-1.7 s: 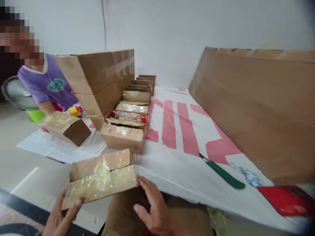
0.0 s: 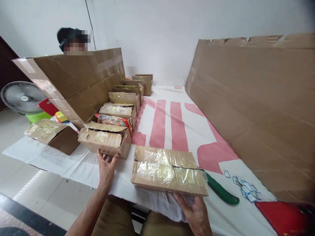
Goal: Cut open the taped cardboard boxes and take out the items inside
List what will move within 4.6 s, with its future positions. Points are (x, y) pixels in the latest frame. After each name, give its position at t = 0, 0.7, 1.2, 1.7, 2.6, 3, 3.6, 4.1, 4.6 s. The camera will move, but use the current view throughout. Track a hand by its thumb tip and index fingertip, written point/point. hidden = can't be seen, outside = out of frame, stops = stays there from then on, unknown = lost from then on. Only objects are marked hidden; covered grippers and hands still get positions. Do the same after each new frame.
taped cardboard box: (169, 171) (170, 171) (171, 172) (174, 177) (154, 171) (139, 176) (142, 173) (143, 173) (141, 174)
green utility knife: (220, 189) (220, 189) (220, 189) (220, 189) (220, 189) (220, 189) (204, 176) (171, 170) (148, 170)
slit cardboard box with tape: (105, 139) (106, 137) (113, 126) (114, 126) (109, 126) stops
left hand: (118, 153)/(100, 147) (120, 151)/(104, 143) (125, 136)/(110, 130) (122, 139)/(108, 132) (129, 170)/(125, 155) (114, 175)/(109, 162) (116, 167)/(116, 155) (120, 171)/(125, 157) (120, 172)/(124, 156)
right hand: (176, 192)/(182, 185) (177, 192)/(182, 185) (177, 193)/(182, 186) (177, 194)/(181, 189) (165, 197)/(170, 189) (166, 207)/(173, 177) (206, 181)/(205, 174) (176, 174)/(169, 165) (152, 173)/(157, 176)

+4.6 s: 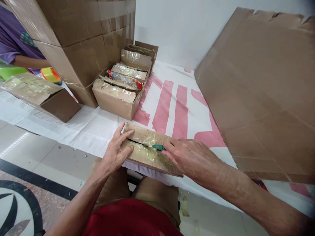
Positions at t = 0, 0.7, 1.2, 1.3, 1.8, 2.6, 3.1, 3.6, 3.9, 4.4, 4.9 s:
taped cardboard box: (149, 150) (152, 150) (154, 150) (154, 149) (159, 150) (159, 150) (160, 151) (159, 149) (159, 149) (163, 147) (162, 163)
green utility knife: (160, 147) (167, 149) (169, 150) (167, 149) (186, 154) (204, 156) (194, 156) (198, 159) (200, 161) stops
red snack packet: hidden hidden hidden hidden hidden hidden hidden hidden (155, 139) (155, 139) (154, 147)
left hand: (130, 146)/(133, 132) (132, 146)/(136, 131) (133, 146)/(137, 131) (133, 146)/(137, 130) (133, 146)/(137, 129) (137, 144)/(137, 129) (131, 155)/(134, 141) (134, 150)/(134, 137) (133, 151)/(131, 131) (139, 150)/(151, 144) (127, 181)/(142, 184)
right hand: (164, 150)/(167, 153) (170, 152)/(173, 154) (172, 153)/(175, 153) (171, 152)/(174, 153) (190, 155)/(192, 159) (208, 158)/(202, 158) (194, 156)/(194, 150) (182, 146)/(174, 140) (190, 128)/(181, 132) (174, 141)/(170, 141) (168, 153)/(166, 153)

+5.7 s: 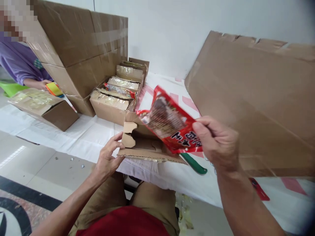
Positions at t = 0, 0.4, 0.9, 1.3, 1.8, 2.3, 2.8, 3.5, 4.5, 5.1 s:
taped cardboard box: (150, 146) (167, 121) (164, 153) (164, 153) (164, 153) (164, 153) (164, 153) (177, 117) (151, 140) (86, 128)
red snack packet: (171, 123) (246, 111) (185, 145) (151, 113) (123, 74) (105, 129) (108, 118) (108, 114) stops
left hand: (124, 150)/(124, 151) (149, 125)/(150, 120) (154, 153)/(151, 119) (129, 124)/(119, 107) (73, 98)/(68, 72) (92, 132)/(92, 123) (96, 121)/(93, 115) (159, 118)/(148, 106) (130, 145)/(124, 134) (70, 134)/(73, 131)
right hand: (193, 122)/(189, 127) (308, 117)/(285, 120) (212, 127)/(209, 138) (189, 132)/(177, 115) (158, 106)/(160, 92) (119, 135)/(119, 137) (118, 127)/(120, 129) (188, 126)/(191, 120) (171, 157)/(173, 135) (114, 143)/(120, 123)

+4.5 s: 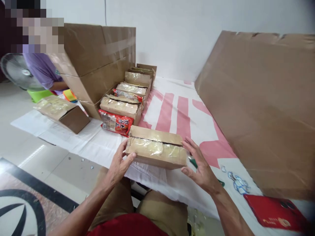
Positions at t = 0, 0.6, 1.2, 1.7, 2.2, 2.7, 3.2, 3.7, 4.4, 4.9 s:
taped cardboard box: (157, 148) (95, 133) (108, 131) (118, 120) (124, 108) (121, 110) stops
taped cardboard box: (62, 113) (62, 113) (62, 113) (62, 113) (62, 113) (62, 113) (71, 115) (124, 148) (154, 150) (153, 149)
green utility knife: (194, 162) (194, 162) (194, 162) (194, 162) (194, 162) (194, 162) (194, 162) (194, 162) (194, 162) (181, 156)
left hand: (136, 151)/(131, 139) (81, 137)/(84, 134) (101, 141)/(91, 133) (111, 129)/(102, 122) (118, 115)/(108, 110) (62, 124)/(54, 118) (39, 108)/(46, 112) (98, 153)/(99, 152) (134, 144)/(134, 136) (130, 149)/(136, 138)
right hand: (180, 166)/(182, 142) (121, 148)/(127, 128) (123, 152)/(134, 132) unknown

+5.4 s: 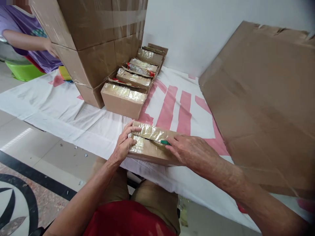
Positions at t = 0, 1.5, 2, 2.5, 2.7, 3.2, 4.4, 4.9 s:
green utility knife: (166, 142) hidden (188, 160) (208, 187) (214, 200) (205, 210) (203, 176) (203, 176)
left hand: (134, 143)/(140, 131) outside (116, 154)/(119, 151) (161, 182)/(168, 184) (175, 181)/(181, 183) (179, 191)/(178, 191) (186, 208)/(172, 213) (182, 211)/(175, 214)

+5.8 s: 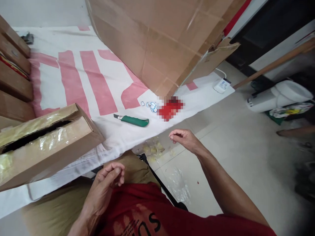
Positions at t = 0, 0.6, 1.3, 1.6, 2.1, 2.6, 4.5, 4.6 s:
taped cardboard box: (47, 146) (47, 146) (47, 146) (47, 146) (49, 151) (15, 166) (38, 146) (44, 146)
left hand: (123, 166)/(124, 169) (126, 168)/(126, 170) (123, 167)/(125, 168) (19, 195)/outside (21, 184)/(14, 174) outside (35, 178)/outside (41, 175)/(0, 173)
right hand: (170, 137)/(170, 139) (166, 145)/(172, 146) (159, 146)/(164, 155) (115, 139)/(114, 131) (91, 148)/(93, 130) (77, 155)/(77, 136) unknown

